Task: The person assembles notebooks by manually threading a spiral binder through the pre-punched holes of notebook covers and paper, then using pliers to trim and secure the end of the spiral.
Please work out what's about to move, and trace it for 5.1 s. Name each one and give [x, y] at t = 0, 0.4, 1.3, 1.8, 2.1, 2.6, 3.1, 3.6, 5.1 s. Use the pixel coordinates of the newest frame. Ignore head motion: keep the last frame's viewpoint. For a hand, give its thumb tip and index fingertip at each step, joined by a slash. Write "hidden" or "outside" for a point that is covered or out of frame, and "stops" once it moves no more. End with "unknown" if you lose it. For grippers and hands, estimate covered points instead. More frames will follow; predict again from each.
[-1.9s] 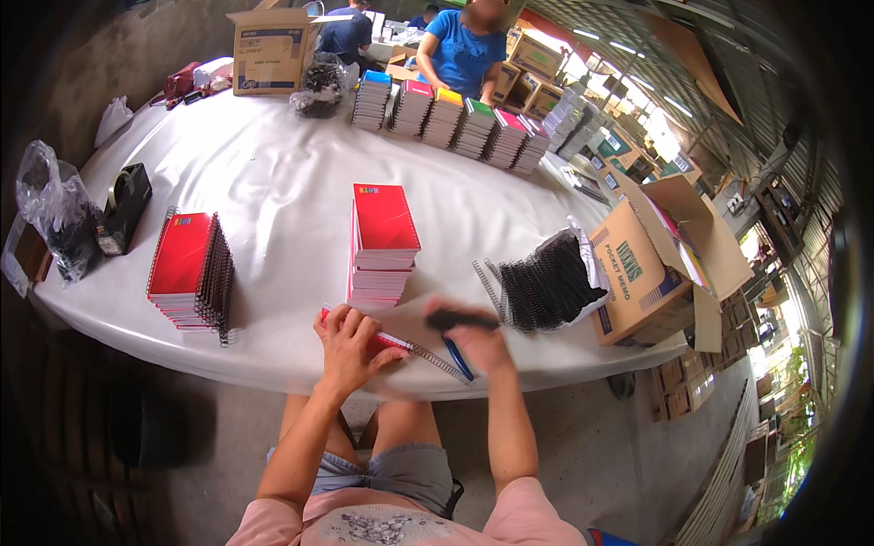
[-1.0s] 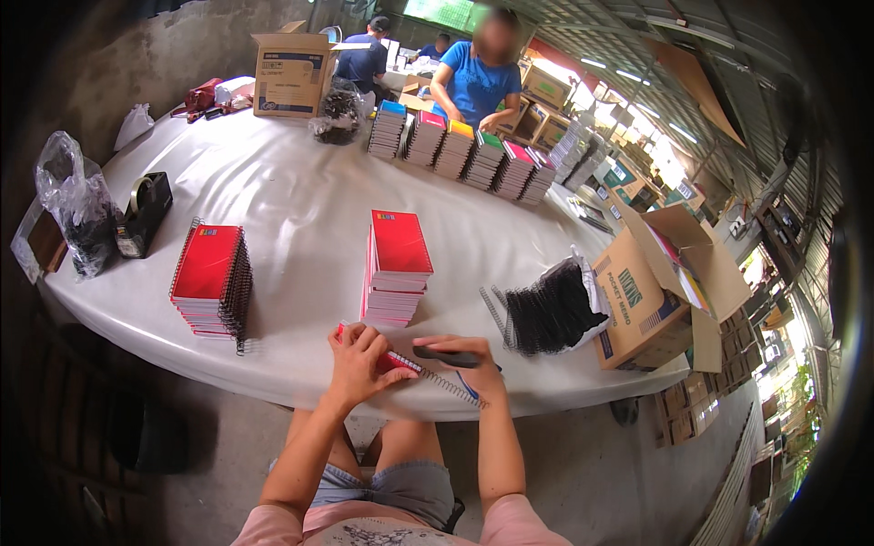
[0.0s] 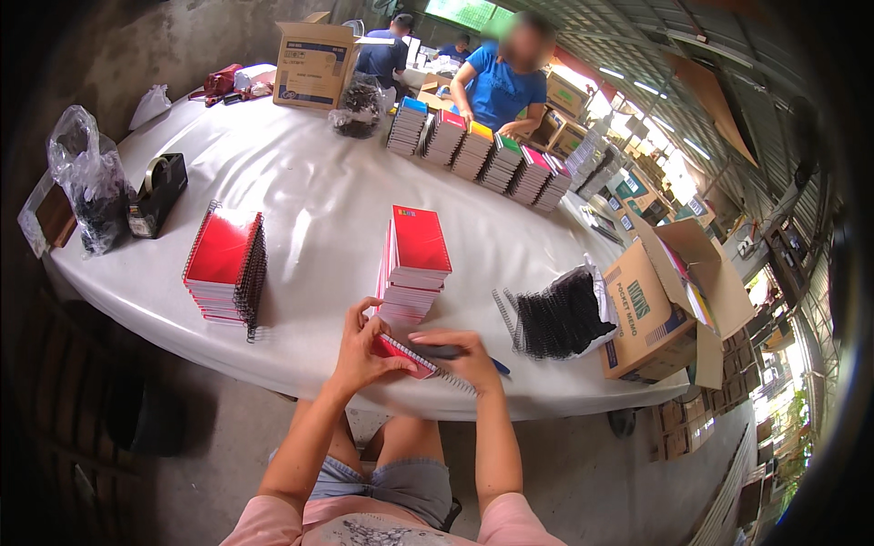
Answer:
red notebook: [400, 355] [403, 354] [402, 361] [403, 359] [407, 359] [408, 357] [409, 346] [411, 343] [265, 262]
flat black hand tool: [440, 349] [445, 337] [384, 339] [394, 334] [501, 294] [492, 318] stops
blue-handled pliers: [493, 366] [493, 366] [493, 366] [493, 366] [493, 366] [471, 364] [412, 378] [395, 377] [481, 365]
black spiral coil: [430, 366] [429, 361] [411, 361] [406, 357] [411, 352] [411, 344] [409, 337] [410, 334] [240, 226]
left hand: [416, 370]/[384, 339] [413, 364]/[373, 321] [408, 372]/[367, 311] [409, 373]/[374, 317] [387, 335]/[376, 322] [383, 345]/[375, 330] [392, 349]/[383, 341] [396, 353]/[388, 347] [210, 291]/[204, 271]
right hand: [432, 354]/[420, 337] [427, 351]/[420, 329] [401, 349]/[384, 331] [403, 347]/[385, 328] [501, 312]/[497, 288] [469, 375]/[486, 350] [427, 389]/[433, 358] [408, 394]/[411, 364] [324, 238]/[337, 208]

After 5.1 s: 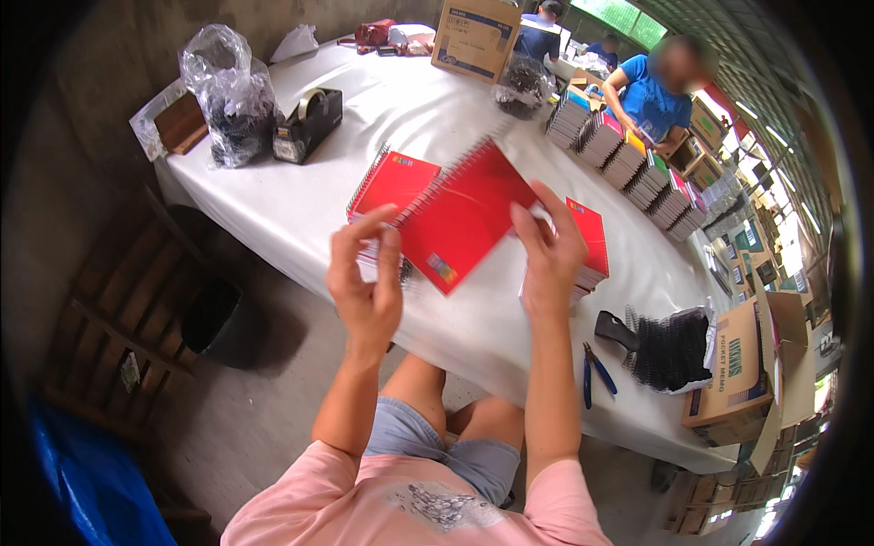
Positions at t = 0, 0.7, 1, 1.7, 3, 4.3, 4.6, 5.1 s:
red notebook: [462, 218] [395, 191] stops
red notebook: [590, 235] [590, 235] [590, 235] [597, 236] [514, 332] [513, 337] [515, 335] [521, 333]
black spiral coil: [448, 176] [372, 170] stops
black spiral coil: hidden hidden hidden hidden [625, 339] [561, 370] [568, 369] [574, 369]
left hand: [388, 232]/[386, 210] [352, 182]/[358, 175] [342, 187]/[356, 170] [479, 299]/[444, 259] [545, 356]/[531, 338] [546, 366]/[529, 345] [545, 361]/[533, 342] [545, 353]/[535, 336]
right hand: [515, 211]/[530, 185] [424, 160]/[417, 157] [429, 159]/[423, 156] [613, 258]/[621, 264] [634, 325]/[635, 319] [561, 367]/[552, 354] [555, 364]/[550, 356] [576, 359]/[577, 349]

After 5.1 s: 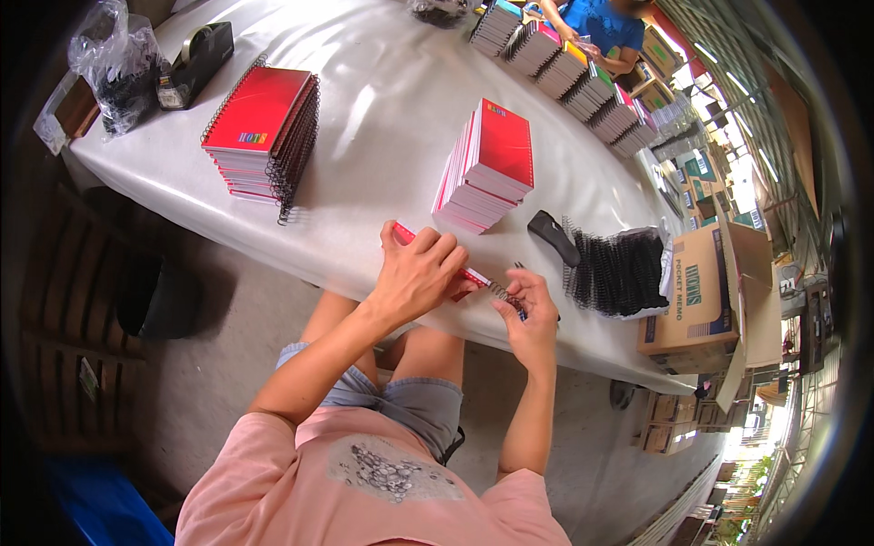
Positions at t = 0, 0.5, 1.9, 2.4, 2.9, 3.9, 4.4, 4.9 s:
red notebook: [440, 257] [439, 263] [439, 280] [448, 288] [439, 282] [457, 264] [458, 259] [457, 274]
flat black hand tool: [554, 238] [547, 230] [488, 295] [512, 300] [482, 289] [494, 273] [504, 274] [578, 264]
black spiral coil: [507, 298] [507, 313] [489, 316] [505, 328] [489, 312] [488, 296] [494, 299] [517, 306]
left hand: [470, 280]/[455, 260] [471, 295]/[446, 264] [463, 303]/[437, 264] [465, 303]/[435, 266] [463, 305]/[433, 268] [470, 269]/[461, 259] [481, 280]/[470, 266] [478, 297]/[459, 273]
right hand: [508, 286]/[508, 273] [557, 253]/[554, 232] [482, 304]/[481, 284] [486, 298]/[485, 279] [483, 299]/[474, 279] [472, 295]/[492, 277] [480, 290]/[501, 280] [565, 276]/[578, 259]

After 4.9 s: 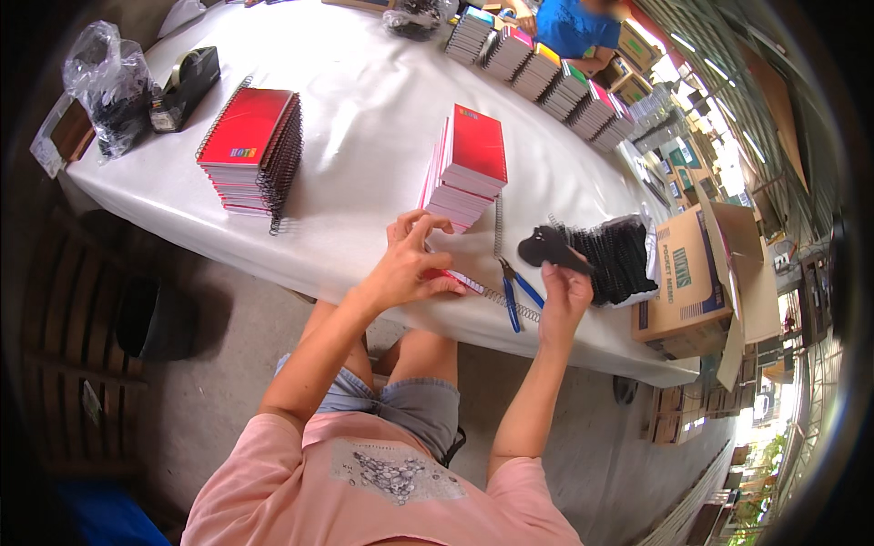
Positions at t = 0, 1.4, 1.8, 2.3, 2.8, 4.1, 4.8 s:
flat black hand tool: [553, 251] [500, 287] [491, 290] [505, 273] [470, 259] [437, 245] [536, 259]
black spiral coil: [500, 299] [496, 316] [490, 312] [482, 299] [468, 280] [456, 277] [455, 246]
left hand: [462, 293]/[442, 271] [458, 294]/[436, 265] [463, 291]/[442, 261] [455, 286]/[437, 250] [452, 282]/[425, 213] [447, 289]/[419, 215] [427, 243]/[416, 234]
right hand: [543, 264]/[555, 248] [488, 292]/[487, 275] [489, 291]/[488, 272] [482, 282]/[479, 261] [471, 274]/[466, 257] [451, 258]/[437, 240] [504, 298]/[520, 275]

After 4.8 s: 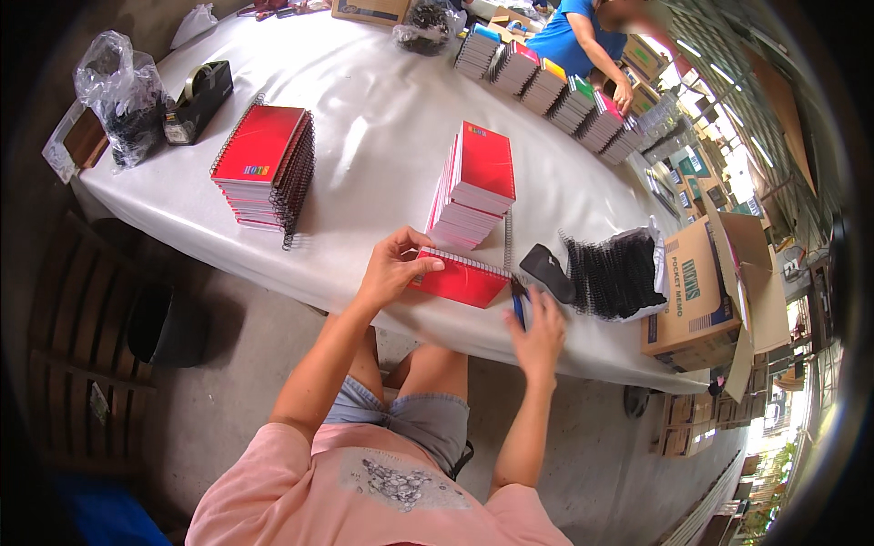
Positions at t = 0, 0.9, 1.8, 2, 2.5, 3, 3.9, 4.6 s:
red notebook: [462, 278] [443, 273] [408, 238] [372, 230] [258, 236] [272, 128] [259, 139] [259, 139]
red notebook: [488, 160] [488, 160] [488, 160] [488, 160] [488, 160] [488, 160] [499, 162] [408, 269]
blue-handled pliers: [520, 303] [472, 319] [475, 307] [473, 277] stops
black spiral coil: [468, 262] [456, 261] [415, 211] [375, 191] [282, 203] [307, 155] [292, 142] [292, 142]
left hand: [440, 259]/[431, 249] [448, 285]/[428, 278] [376, 231]/[357, 221] [298, 223]/[294, 205] [260, 219]/[216, 194] [213, 152]/[218, 139] [147, 226]/[137, 200] [443, 288]/[427, 249]
right hand: [517, 313]/[534, 290] [456, 336]/[463, 303] [473, 323]/[475, 288] [456, 295]/[463, 267] [295, 220]/[289, 110] [302, 94]/[321, 69] [512, 149]/[552, 148] [437, 290]/[435, 263]

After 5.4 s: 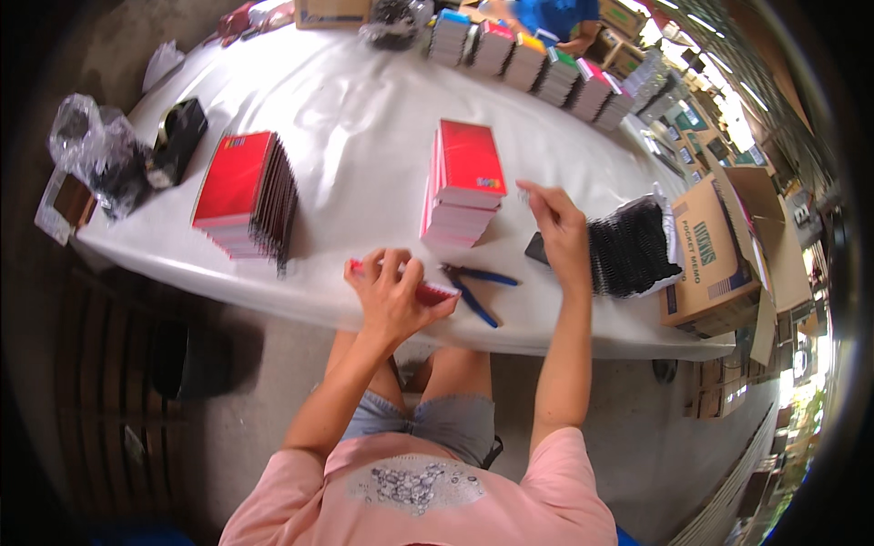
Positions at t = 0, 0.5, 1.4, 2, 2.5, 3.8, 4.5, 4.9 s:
red notebook: [406, 283] [408, 281] [409, 282] [403, 283] [414, 289] [425, 291] [422, 289] [419, 282]
flat black hand tool: [539, 250] [539, 250] [539, 250] [462, 314] [499, 308] [446, 278] [462, 267] [440, 265]
black spiral coil: [531, 202] [483, 297] [480, 319] [482, 336] [486, 335] [478, 322] [466, 308] [448, 293]
left hand: [450, 295]/[416, 276] [452, 297]/[419, 272] [447, 307]/[416, 282] [446, 322]/[411, 291] [450, 317]/[413, 287] [439, 306]/[405, 269] [430, 297]/[393, 253] [430, 294]/[382, 236]
right hand: [527, 205]/[520, 188] [468, 296]/[463, 280] [511, 279]/[502, 263] [480, 309]/[463, 296] [485, 308]/[465, 298] [461, 288]/[442, 277] [455, 273]/[427, 257] [440, 269]/[420, 246]

